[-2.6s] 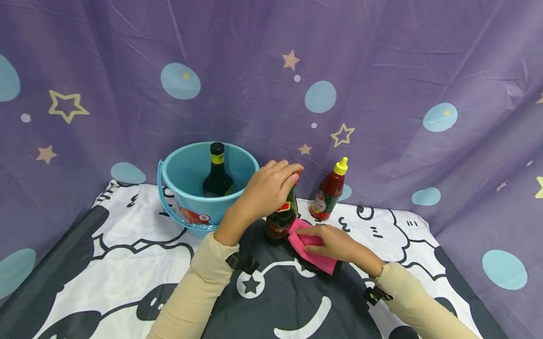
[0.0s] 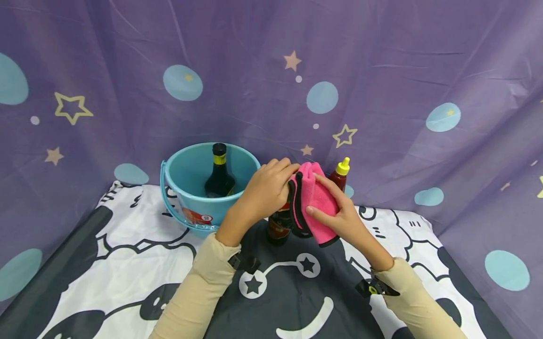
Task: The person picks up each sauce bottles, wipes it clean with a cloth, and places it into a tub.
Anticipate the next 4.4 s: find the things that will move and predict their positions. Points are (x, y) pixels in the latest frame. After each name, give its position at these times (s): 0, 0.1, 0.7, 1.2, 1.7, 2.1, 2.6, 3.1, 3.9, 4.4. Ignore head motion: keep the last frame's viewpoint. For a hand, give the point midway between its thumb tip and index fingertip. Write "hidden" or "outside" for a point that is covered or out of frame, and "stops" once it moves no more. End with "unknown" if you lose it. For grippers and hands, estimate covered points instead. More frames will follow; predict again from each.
pink cloth with black trim: (313, 203) (313, 204) (313, 204) (312, 213) (313, 219) (314, 224) (315, 230) (316, 233) (314, 246) (312, 248)
right hand: (305, 193) (305, 194) (303, 199) (301, 210) (300, 217) (301, 221) (302, 228) (303, 232) (299, 247) (298, 248)

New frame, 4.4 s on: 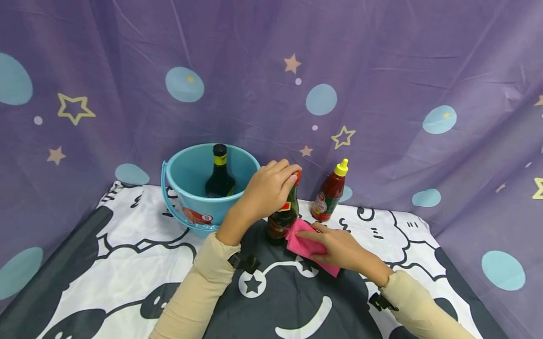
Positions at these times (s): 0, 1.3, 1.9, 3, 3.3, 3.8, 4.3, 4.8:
pink cloth with black trim: (311, 248) (345, 217) (357, 190) (318, 199) (315, 200) (313, 207) (313, 214) (313, 218)
right hand: (298, 248) (329, 213) (352, 182) (308, 191) (304, 192) (302, 200) (299, 207) (300, 212)

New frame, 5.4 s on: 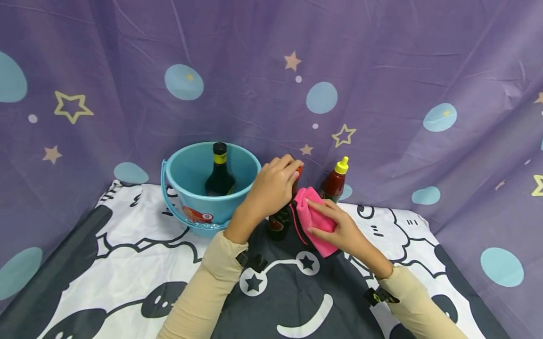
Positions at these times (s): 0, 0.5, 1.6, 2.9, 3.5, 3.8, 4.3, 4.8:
pink cloth with black trim: (315, 221) (318, 231) (312, 241) (330, 216) (332, 189) (320, 199) (312, 208) (312, 212)
right hand: (302, 216) (303, 227) (299, 240) (315, 212) (331, 178) (312, 190) (300, 200) (297, 206)

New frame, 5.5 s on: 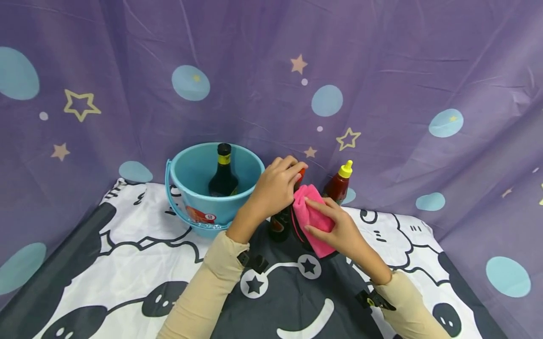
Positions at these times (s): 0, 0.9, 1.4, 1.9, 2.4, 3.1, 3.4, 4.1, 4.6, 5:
pink cloth with black trim: (315, 220) (316, 230) (316, 231) (315, 240) (312, 247) (314, 248) (321, 244) (340, 222) (354, 202) (352, 196)
right hand: (300, 215) (301, 227) (302, 228) (301, 237) (297, 245) (298, 247) (303, 242) (324, 217) (348, 190) (353, 179)

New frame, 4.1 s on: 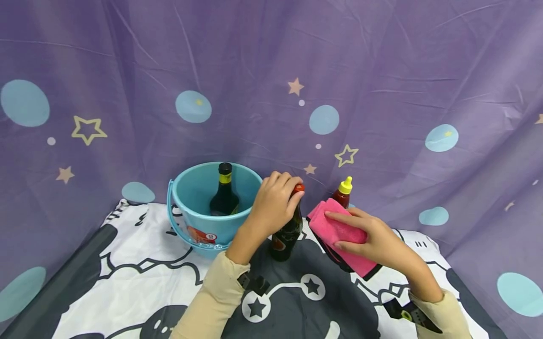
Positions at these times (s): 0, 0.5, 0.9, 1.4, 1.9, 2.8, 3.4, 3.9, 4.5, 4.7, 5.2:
pink cloth with black trim: (342, 237) (354, 216) (352, 210) (322, 217) (316, 217) (314, 232) (314, 234) (313, 240) (313, 245) (314, 247) (314, 253)
right hand: (325, 233) (347, 205) (352, 193) (313, 204) (306, 207) (301, 224) (299, 227) (300, 233) (300, 238) (300, 241) (300, 247)

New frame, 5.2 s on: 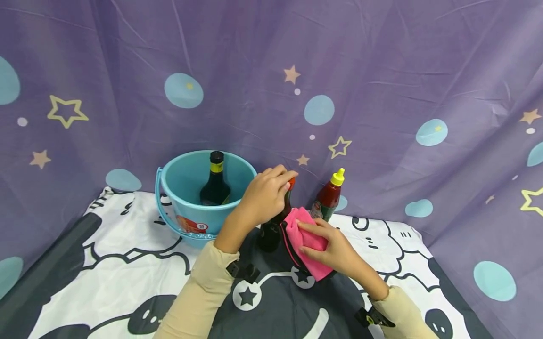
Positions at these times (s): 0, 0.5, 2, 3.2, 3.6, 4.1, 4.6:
pink cloth with black trim: (306, 244) (307, 247) (301, 259) (324, 210) (310, 211) stops
right hand: (293, 238) (293, 242) (287, 257) (316, 199) (298, 201) (296, 203) (296, 206)

